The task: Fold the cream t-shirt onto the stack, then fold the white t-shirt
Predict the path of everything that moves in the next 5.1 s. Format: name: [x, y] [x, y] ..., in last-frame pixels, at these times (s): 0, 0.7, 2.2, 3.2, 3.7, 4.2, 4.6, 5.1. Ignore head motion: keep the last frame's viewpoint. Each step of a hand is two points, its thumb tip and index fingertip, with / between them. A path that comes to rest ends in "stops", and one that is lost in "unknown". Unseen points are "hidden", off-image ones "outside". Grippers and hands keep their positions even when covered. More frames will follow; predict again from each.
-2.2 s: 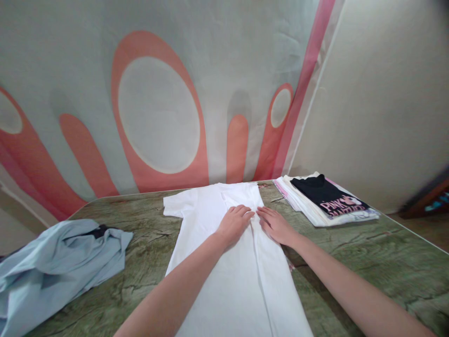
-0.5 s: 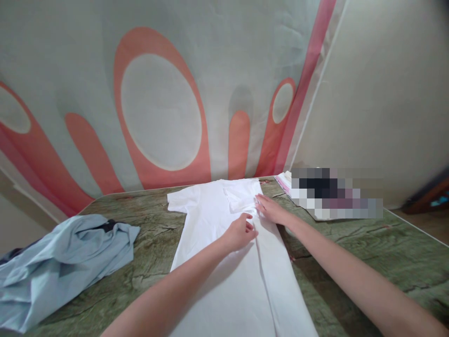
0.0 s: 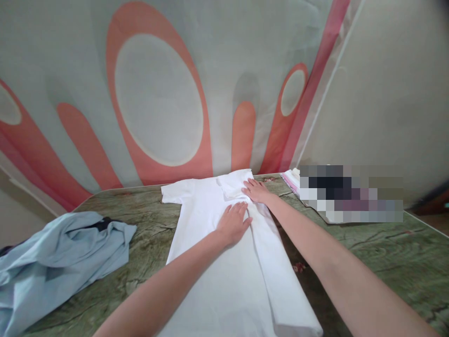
left hand: [251, 218]/[248, 205] [261, 224]/[272, 223] [273, 248]/[292, 242] [279, 270]/[297, 278] [287, 285]/[309, 288] [292, 297]/[308, 296] [284, 288]/[291, 280] [212, 202]/[211, 201]
right hand: [243, 189]/[244, 182] [246, 186]/[243, 180] [296, 327]/[274, 299] outside/[306, 311] [260, 207]/[254, 198] [248, 214]/[249, 200] [247, 220]/[244, 204] [263, 232]/[256, 213]

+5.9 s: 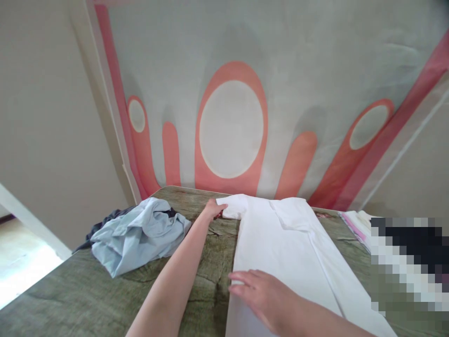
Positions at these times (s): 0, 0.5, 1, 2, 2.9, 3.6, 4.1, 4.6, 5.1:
white t-shirt: [281, 253] [282, 255] [294, 255] [308, 256] [310, 264] [315, 266] [321, 267] [317, 265] [306, 263]
left hand: [227, 205]/[221, 203] [228, 205]/[223, 196] [244, 188]/[245, 179] [270, 206]/[277, 203] [287, 246]/[295, 238] [288, 229]/[287, 233] [287, 234]/[293, 230] [294, 271]/[286, 246] [304, 290]/[289, 255]
right hand: [247, 301]/[230, 293] outside/[233, 335] [248, 330]/[254, 332] outside [313, 243]/[308, 234] outside outside [324, 298]/[317, 302] [292, 244]/[283, 233]

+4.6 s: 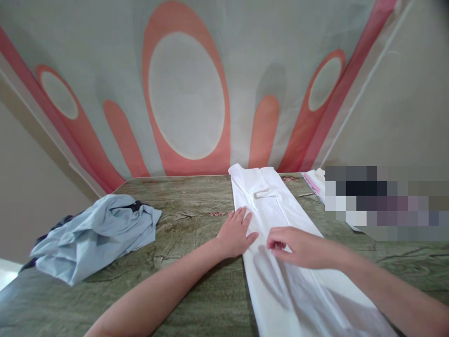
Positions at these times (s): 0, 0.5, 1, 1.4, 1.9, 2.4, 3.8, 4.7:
white t-shirt: [275, 225] [268, 225] [267, 223] [270, 221] [257, 229] [252, 225] stops
left hand: [258, 235]/[252, 215] [264, 248]/[254, 222] [263, 248]/[254, 221] [261, 249]/[254, 222] [240, 280]/[241, 241] [221, 181]/[225, 175] [231, 173]/[231, 174] [228, 176]/[230, 174]
right hand: [278, 250]/[273, 255] [258, 212]/[251, 204] [257, 220]/[247, 213] [279, 201]/[276, 191] [274, 225]/[273, 209] [260, 179]/[261, 177] [263, 180]/[264, 176] [259, 188]/[255, 179]

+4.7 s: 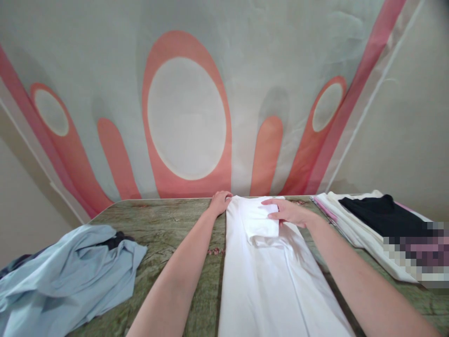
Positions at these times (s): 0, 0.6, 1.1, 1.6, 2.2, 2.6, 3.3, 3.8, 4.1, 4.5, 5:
left hand: [231, 199]/[232, 197] [253, 217]/[251, 212] [265, 234]/[258, 216] [248, 242]/[247, 225] [261, 257]/[263, 240] [274, 229]/[272, 217] unknown
right hand: [268, 218]/[262, 205] [272, 208]/[270, 208] [274, 210]/[271, 208] [276, 208]/[271, 207] [295, 201]/[291, 197] [289, 203]/[282, 191] [284, 199]/[278, 200] [284, 195]/[284, 194] [289, 197]/[283, 190] [276, 213]/[276, 202] [275, 206]/[279, 197]

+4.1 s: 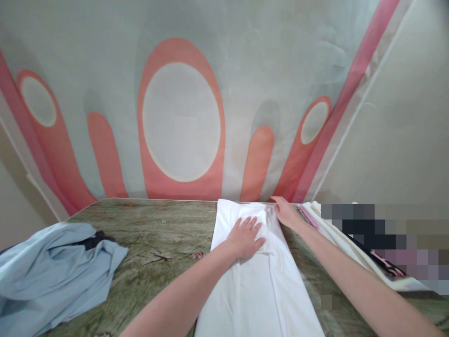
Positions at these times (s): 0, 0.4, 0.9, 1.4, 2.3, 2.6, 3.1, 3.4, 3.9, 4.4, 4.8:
white t-shirt: [250, 270] [249, 270] [250, 268] [249, 267] [247, 266] [247, 264] [249, 266] [251, 270] [255, 280] [258, 293] [258, 295]
right hand: [276, 205]/[271, 198] [263, 220]/[265, 209] [262, 213]/[267, 204] [228, 218]/[228, 207] unknown

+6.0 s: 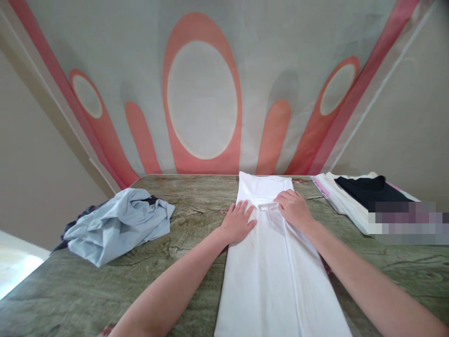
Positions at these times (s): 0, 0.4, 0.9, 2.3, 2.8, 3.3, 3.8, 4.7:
white t-shirt: [270, 234] [271, 235] [270, 235] [269, 229] [248, 226] [236, 223] stops
left hand: [257, 222]/[255, 208] [260, 226]/[252, 206] [261, 223]/[251, 204] [271, 279]/[272, 243] [218, 252]/[228, 221] [237, 242]/[235, 235] [239, 236]/[237, 233] [237, 236]/[237, 233]
right hand: [281, 203]/[275, 203] [271, 211]/[259, 205] [268, 210]/[262, 200] [267, 206]/[267, 196] [265, 211]/[271, 208] [309, 190]/[305, 192] [319, 208]/[315, 206] [323, 206]/[320, 206]

